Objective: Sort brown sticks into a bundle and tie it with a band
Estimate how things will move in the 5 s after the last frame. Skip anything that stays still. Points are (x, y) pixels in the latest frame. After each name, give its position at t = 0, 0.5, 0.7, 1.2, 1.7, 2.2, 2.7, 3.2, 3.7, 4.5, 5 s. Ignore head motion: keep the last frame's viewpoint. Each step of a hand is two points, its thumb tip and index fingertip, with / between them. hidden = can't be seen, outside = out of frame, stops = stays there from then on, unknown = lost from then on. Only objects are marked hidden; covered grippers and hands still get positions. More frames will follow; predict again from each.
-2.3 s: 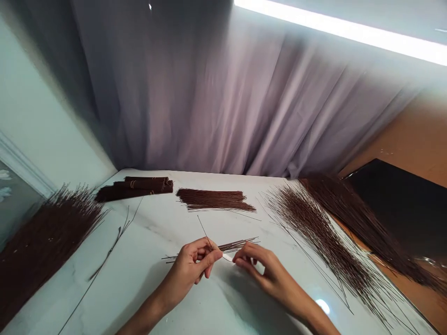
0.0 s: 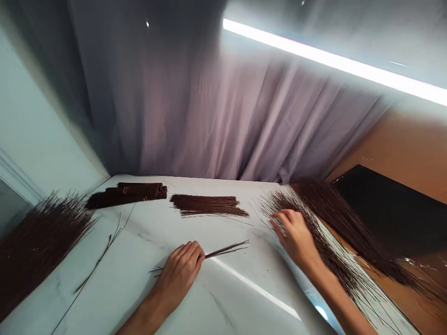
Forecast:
thin brown stick: hidden (209, 243) (204, 234) (202, 236) (199, 236) (210, 271) (224, 280) (206, 256) (208, 252) (213, 249) (208, 255)
thin brown stick: (234, 220) (224, 219) (229, 216) (212, 242) (204, 243) (204, 247) (212, 253) (201, 243) (199, 242) stops
left hand: (200, 254)/(203, 263) (197, 249)/(202, 258) (198, 242)/(199, 252) (202, 238)/(203, 248) (201, 237)/(200, 250) (216, 269)/(209, 286) (221, 276)/(211, 293) (209, 257)/(207, 275) (207, 250)/(205, 266) (206, 249)/(203, 263) (206, 255)/(201, 271)
right hand: (271, 221)/(270, 218) (240, 222)/(236, 225) (248, 226)/(244, 226) (230, 246)/(227, 252) (226, 252)/(222, 254) (226, 241)/(228, 251) (229, 245)/(227, 254) (229, 248)/(227, 256) (229, 263)/(226, 272) (243, 234)/(242, 242) (233, 247)/(216, 238)

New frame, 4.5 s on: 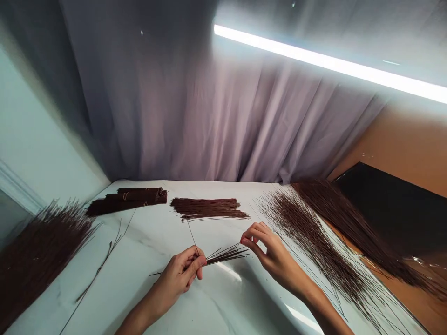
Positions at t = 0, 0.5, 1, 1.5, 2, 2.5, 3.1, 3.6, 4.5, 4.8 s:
thin brown stick: (213, 253) (209, 259) (206, 254) (211, 251) (224, 248) hidden hidden hidden hidden hidden
thin brown stick: (196, 244) (198, 244) (208, 247) (214, 252) (234, 251) hidden hidden hidden hidden hidden
left hand: (206, 254)/(204, 268) (206, 259)/(202, 276) (203, 253)/(199, 270) (201, 253)/(198, 269) (213, 259)/(211, 272) (202, 263)/(203, 264) (195, 252)/(199, 264) (196, 249)/(203, 256) (203, 244)/(203, 256) (203, 244)/(202, 256)
right hand: (243, 237)/(243, 246) (233, 251)/(216, 243) (226, 243)/(222, 245) (258, 227)/(252, 223) (218, 263)/(212, 268) (291, 224)/(295, 230) (244, 219)/(242, 217) (233, 215)/(228, 216) (226, 260)/(221, 264) (225, 264)/(217, 268)

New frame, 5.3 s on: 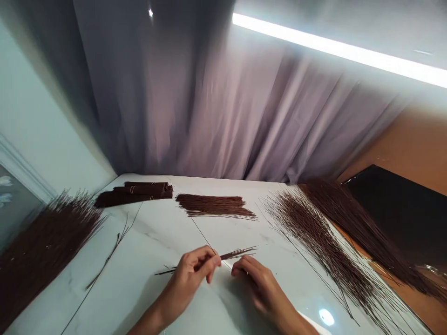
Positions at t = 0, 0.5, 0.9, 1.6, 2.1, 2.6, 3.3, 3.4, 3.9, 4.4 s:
thin brown stick: (217, 259) (220, 263) (221, 252) (222, 263) (218, 278) (224, 252) hidden hidden hidden hidden
thin brown stick: (209, 243) (212, 248) (209, 245) (206, 245) (212, 248) (222, 256) hidden hidden hidden hidden
thin brown stick: hidden hidden hidden hidden hidden hidden hidden hidden (213, 246) (203, 238)
left hand: (220, 252)/(219, 267) (223, 259)/(221, 276) (217, 251)/(216, 266) (219, 260)/(216, 275) (225, 275)/(226, 282) (218, 259)/(216, 273) (214, 259)/(214, 260) (209, 258)/(209, 261) (203, 247)/(208, 258) (197, 240)/(204, 245)
right hand: (240, 262)/(233, 272) (235, 255)/(230, 265) (238, 263)/(234, 272) (255, 242)/(247, 234) (231, 268)/(211, 258) (258, 249)/(249, 238) (281, 231)/(273, 235) (303, 220)/(297, 220) (270, 222)/(267, 215) (235, 211)/(232, 215)

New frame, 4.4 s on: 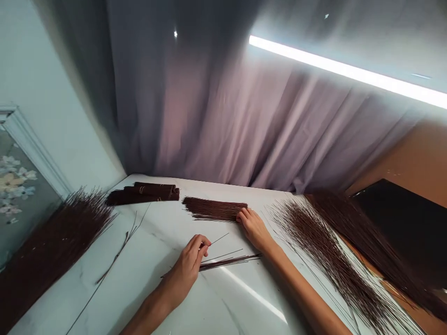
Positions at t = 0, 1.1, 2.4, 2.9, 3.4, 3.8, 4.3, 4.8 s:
thin brown stick: (212, 243) (214, 242) (223, 255) (220, 253) (220, 257) (223, 256) (227, 259) (253, 251)
thin brown stick: hidden (223, 250) (214, 248) (206, 245) (210, 254) (212, 254) (228, 255) (238, 248)
left hand: (206, 245)/(212, 251) (215, 239)/(216, 249) (223, 254)/(222, 270) (217, 246)/(219, 265) (226, 264)/(222, 276) (229, 266)/(224, 279) (228, 262)/(224, 274) (227, 261)/(227, 277)
right hand: (241, 219)/(238, 222) (239, 264)/(232, 268) (239, 269)/(235, 279) (242, 267)/(240, 278) (255, 246)/(255, 252) (250, 258)/(236, 248) (249, 251)/(235, 249) (235, 262)/(229, 266)

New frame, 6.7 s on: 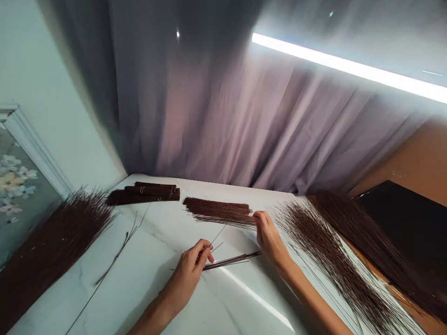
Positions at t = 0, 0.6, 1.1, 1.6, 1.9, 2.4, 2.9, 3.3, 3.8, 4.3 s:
thin brown stick: (212, 243) (216, 246) (214, 242) (224, 255) (213, 252) (217, 253) (227, 264) (227, 263) (228, 271) (227, 248)
thin brown stick: (241, 221) (227, 252) (220, 252) (215, 245) (214, 245) (211, 244) (221, 247) (222, 248) (224, 251) (237, 251)
left hand: (210, 247)/(214, 256) (217, 247)/(217, 257) (216, 243)/(215, 254) (226, 258)/(223, 274) (229, 268)/(223, 284) (224, 258)/(219, 274) (228, 261)/(225, 273) (227, 262)/(224, 273) (228, 268)/(224, 283) (222, 256)/(220, 269)
right hand: (259, 226)/(251, 222) (243, 264)/(236, 268) (238, 267)/(232, 270) (247, 275)/(240, 284) (241, 262)/(234, 267) (242, 270)/(234, 278) (257, 253)/(255, 258) (263, 252)/(260, 257) (239, 256)/(225, 244) (257, 253)/(251, 252)

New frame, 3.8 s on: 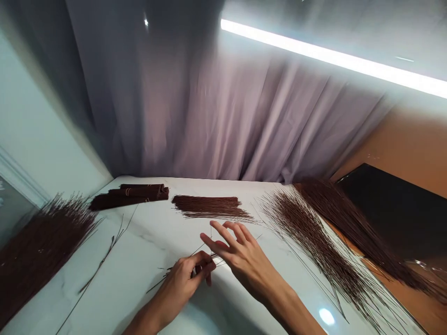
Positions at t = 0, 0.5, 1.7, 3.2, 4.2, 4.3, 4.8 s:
thin brown stick: (214, 264) (213, 242) hidden hidden hidden hidden hidden
thin brown stick: (211, 245) (223, 244) hidden hidden hidden hidden hidden
thin brown stick: hidden hidden hidden (198, 236) (209, 264) (215, 288) (214, 287)
thin brown stick: hidden hidden hidden (213, 247) (204, 252) (211, 266) (212, 269)
left hand: (214, 261)/(211, 276) (208, 250)/(207, 263) unknown
right hand: (224, 249)/(210, 238) (241, 244)/(235, 243) (232, 216)/(230, 213) (220, 251)/(215, 254) (223, 269)/(221, 280) (221, 261)/(223, 273) (221, 255)/(222, 266)

